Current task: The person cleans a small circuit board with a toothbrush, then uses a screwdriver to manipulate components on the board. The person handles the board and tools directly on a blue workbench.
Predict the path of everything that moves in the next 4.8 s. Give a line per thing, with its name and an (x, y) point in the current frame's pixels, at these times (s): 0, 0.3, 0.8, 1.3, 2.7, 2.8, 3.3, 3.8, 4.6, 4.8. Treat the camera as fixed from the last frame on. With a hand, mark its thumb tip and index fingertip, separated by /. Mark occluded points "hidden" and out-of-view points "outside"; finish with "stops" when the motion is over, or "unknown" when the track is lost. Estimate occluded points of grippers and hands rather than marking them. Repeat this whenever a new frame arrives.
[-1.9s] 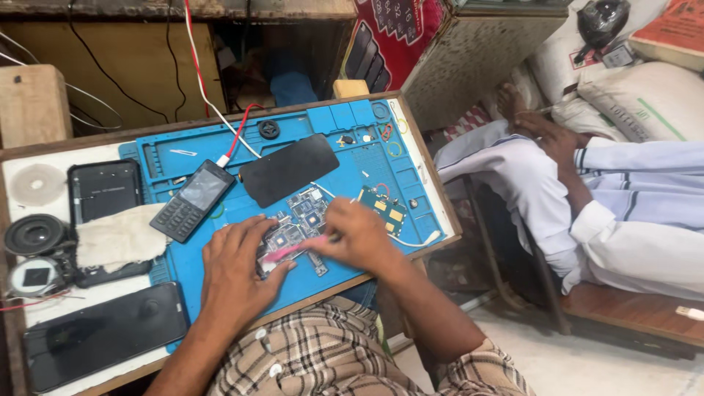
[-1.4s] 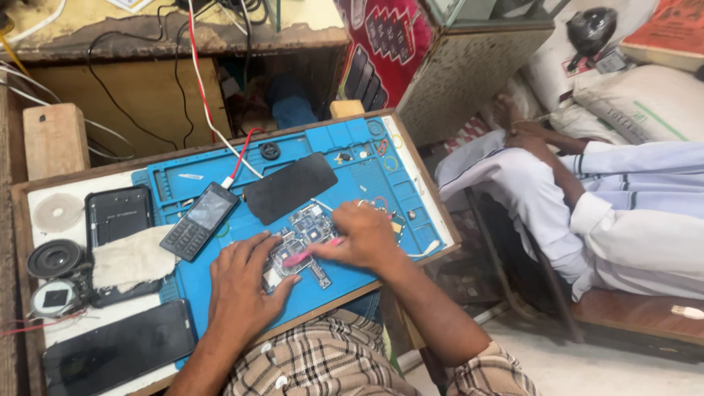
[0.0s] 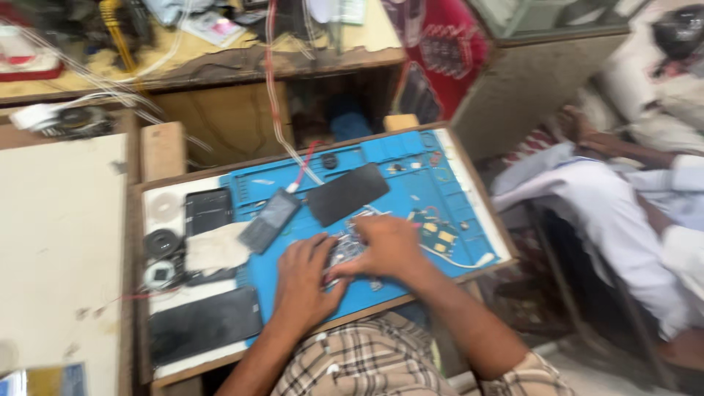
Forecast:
pink toothbrush: (339, 271) (349, 263) (352, 262) (354, 255) (342, 258) (340, 264) (346, 261) (356, 250) (353, 255) (364, 244)
blue circuit board with silver shields: (343, 253) (351, 256) (352, 258) (341, 263) (349, 262) (342, 255) (347, 257) (345, 265) (345, 260) (351, 266)
left hand: (345, 279)/(332, 237) (355, 281)/(341, 240) (353, 281)/(339, 238) (347, 286)/(330, 242) (355, 284)/(336, 234) (353, 284)/(336, 236) (359, 283)/(340, 236) (353, 283)/(336, 235) (353, 284)/(336, 236) (359, 285)/(341, 234)
right hand: (331, 276)/(363, 239) (350, 271)/(388, 238) (355, 266)/(391, 237) (354, 258)/(394, 232) (340, 263)/(374, 235) (328, 272)/(360, 240) (332, 266)/(363, 237) (329, 254)/(363, 239) (357, 255)/(397, 237) (341, 253)/(376, 234)

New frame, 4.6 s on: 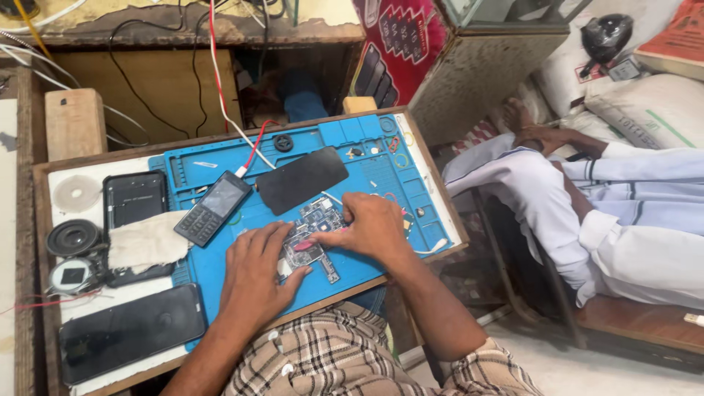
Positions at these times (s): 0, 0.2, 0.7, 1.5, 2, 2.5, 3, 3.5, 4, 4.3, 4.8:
pink toothbrush: (309, 243) (320, 230) (299, 232) (306, 230) (309, 241) (301, 221) (311, 227) (326, 248) (307, 257) (316, 247) (301, 233)
blue circuit board with silver shields: (300, 249) (306, 255) (296, 253) (280, 249) (270, 248) (269, 248) (263, 247) (281, 247) (285, 245) (293, 244) (285, 245)
left hand: (309, 273)/(290, 223) (315, 274)/(296, 221) (301, 275)/(287, 228) (279, 276)/(253, 214) (273, 272)/(249, 214) (271, 268)/(245, 217) (266, 265)/(239, 217) (285, 271)/(261, 222) (292, 268)/(276, 219) (298, 270)/(279, 217) (298, 269)/(263, 201)
right hand: (313, 242)/(355, 223) (296, 241)/(333, 220) (305, 230)/(336, 201) (312, 239)/(340, 214) (314, 242)/(339, 219) (310, 226)/(330, 208) (321, 231)/(344, 223) (332, 250)/(360, 231) (288, 275)/(313, 250) (328, 249)/(359, 229) (286, 242)/(315, 223)

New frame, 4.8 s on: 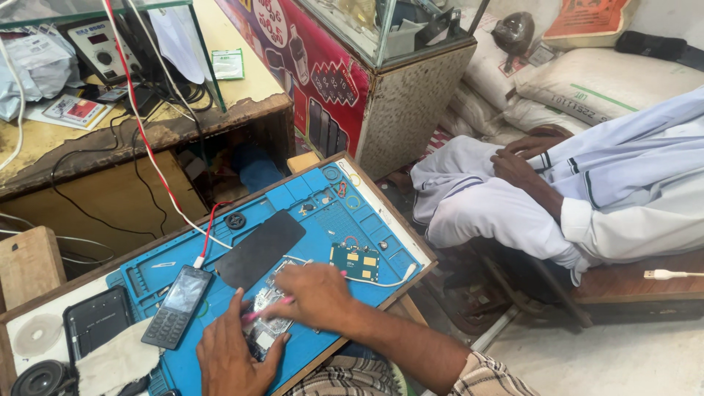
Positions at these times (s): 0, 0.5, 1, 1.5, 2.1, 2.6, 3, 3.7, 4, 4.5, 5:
pink toothbrush: (277, 305) (283, 290) (291, 286) (286, 306) (282, 318) (300, 272) (289, 300) (297, 277) (300, 288) (299, 278) (291, 295)
blue circuit board with silver shields: (267, 321) (273, 317) (275, 316) (265, 328) (260, 320) (280, 312) (277, 322) (279, 312) (285, 313) (283, 309) (278, 316)
left hand: (286, 340)/(236, 286) (288, 339)/(239, 289) (286, 340)/(249, 294) (279, 340)/(246, 301) (278, 339)/(249, 297) (293, 337)/(263, 290) (293, 335)/(261, 291) (293, 335)/(262, 289) (300, 326)/(270, 280) (294, 329)/(265, 288) (291, 334)/(262, 293)
right hand: (265, 318)/(289, 291) (276, 305)/(303, 281) (281, 301)/(307, 275) (280, 321)/(295, 292) (274, 329)/(290, 296) (294, 278)/(326, 262) (275, 309)/(305, 283) (290, 288)/(323, 268) (290, 299)/(317, 272) (291, 289)/(317, 264) (284, 303)/(311, 278)

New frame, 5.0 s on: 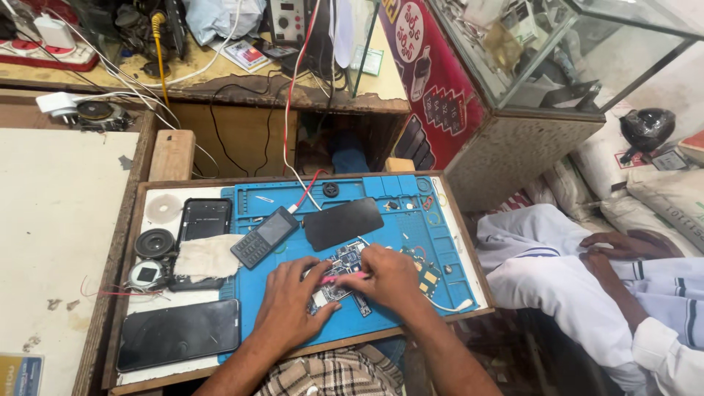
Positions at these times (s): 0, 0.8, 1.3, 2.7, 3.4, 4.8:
left hand: (336, 309)/(327, 262) (334, 309)/(321, 256) (333, 309)/(318, 253) (333, 311)/(320, 258) (334, 314)/(319, 244) (332, 308)/(319, 253)
right hand: (339, 280)/(371, 269) (331, 285)/(363, 274) (335, 280)/(368, 275) (347, 271)/(381, 269) stops

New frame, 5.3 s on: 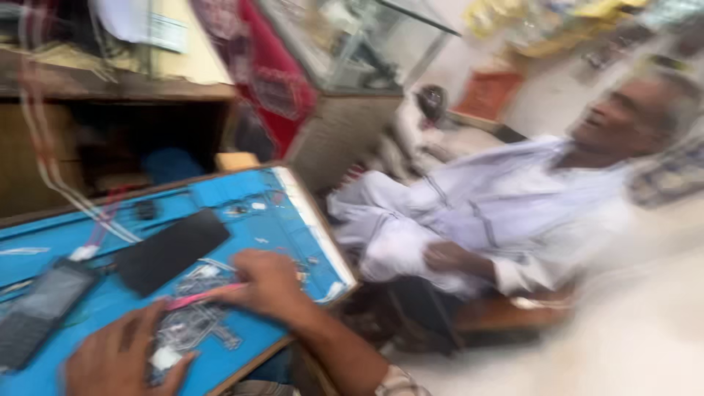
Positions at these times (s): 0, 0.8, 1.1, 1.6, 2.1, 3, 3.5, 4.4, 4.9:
pink toothbrush: (216, 293) (253, 277) (235, 317) (242, 294) (255, 279) (240, 304) (275, 279) (289, 271) (279, 282)
blue circuit board with silver shields: (185, 328) (234, 301) (226, 301) (226, 310) (229, 307) (231, 303) (238, 305) (230, 312) (231, 314)
left hand: (196, 351)/(171, 293) (237, 329)/(215, 274) (236, 328)/(214, 274) (237, 332)/(212, 275) (237, 332)/(211, 275) (246, 333)/(219, 271) (248, 336)/(223, 273) (241, 338)/(223, 286) (243, 335)/(229, 290)
right hand: (210, 302)/(252, 282) (254, 281)/(291, 270) (229, 321)/(265, 295) (245, 297)/(281, 277) (255, 283)/(290, 269) (240, 313)/(274, 285) (261, 291)/(298, 270) (296, 252)/(319, 255) (292, 257)/(312, 260)

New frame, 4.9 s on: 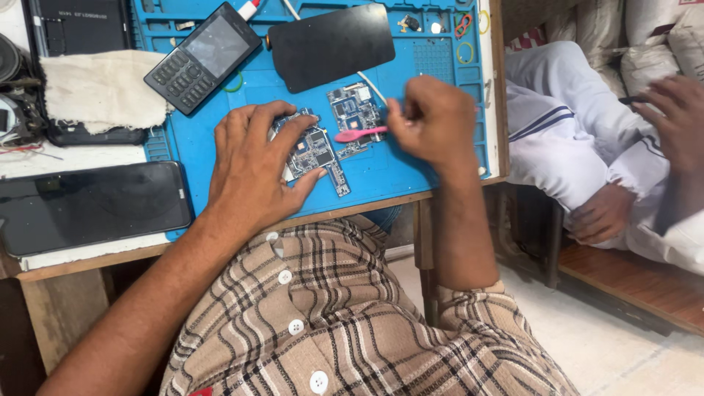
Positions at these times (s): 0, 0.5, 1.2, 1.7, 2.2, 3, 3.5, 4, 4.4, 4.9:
pink toothbrush: (376, 131) (408, 124) (412, 92) (422, 96) stops
blue circuit board with a long arm: (356, 113) (356, 113) (356, 113) (363, 120) (366, 123) (386, 126) (317, 152) (298, 147) (255, 248) (221, 248)
blue circuit board with silver shields: (309, 152) (311, 152) (311, 152) (309, 154) (311, 156) (303, 164) (328, 196) (328, 196) (328, 196) (273, 152)
left hand: (318, 179)/(311, 122) (321, 178)/(312, 123) (317, 176)/(313, 121) (310, 180)/(314, 117) (325, 187)/(313, 112) (337, 190)/(304, 113) (328, 190)/(305, 108) (328, 183)/(297, 109) (358, 243)/(372, 232) (351, 243)/(358, 205)
right hand: (394, 100)/(420, 113) (416, 94)/(444, 107) (421, 82)/(445, 79) (366, 160)/(360, 100) (372, 161)/(361, 98) (406, 153)/(412, 89) (332, 187)/(326, 119) (412, 98)/(430, 70) (331, 176)/(325, 126) (313, 176)/(293, 124)

